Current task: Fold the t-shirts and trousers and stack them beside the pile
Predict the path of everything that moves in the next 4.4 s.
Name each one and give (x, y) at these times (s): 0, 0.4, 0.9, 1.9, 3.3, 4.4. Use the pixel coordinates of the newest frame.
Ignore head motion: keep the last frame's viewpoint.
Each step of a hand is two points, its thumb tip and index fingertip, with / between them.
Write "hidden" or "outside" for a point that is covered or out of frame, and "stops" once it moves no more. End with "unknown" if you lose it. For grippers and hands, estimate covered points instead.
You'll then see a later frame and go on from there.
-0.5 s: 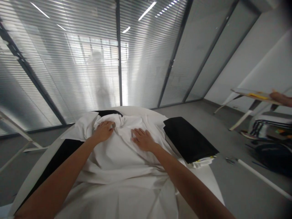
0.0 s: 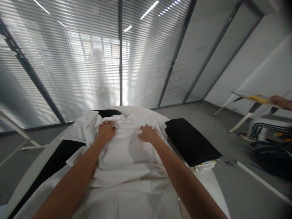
white t-shirt: (125, 165) (123, 162) (122, 163) (123, 162) (122, 162) (124, 159)
left hand: (114, 127)/(115, 123) (111, 124)/(113, 122) (91, 120)/(89, 116) unknown
right hand: (139, 133)/(140, 128) (128, 127)/(129, 121) (133, 128)/(135, 122) (131, 127)/(132, 122) stops

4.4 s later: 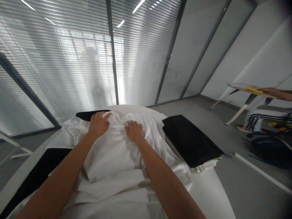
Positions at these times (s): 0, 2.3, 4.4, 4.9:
left hand: (108, 121)/(109, 114) (83, 116)/(80, 116) unknown

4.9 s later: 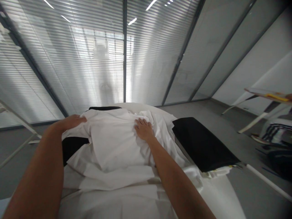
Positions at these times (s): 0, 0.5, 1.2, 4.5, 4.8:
right hand: (136, 126)/(136, 120) (136, 126)/(136, 120) (136, 126)/(136, 120) (128, 129)/(125, 123) (124, 133)/(121, 124)

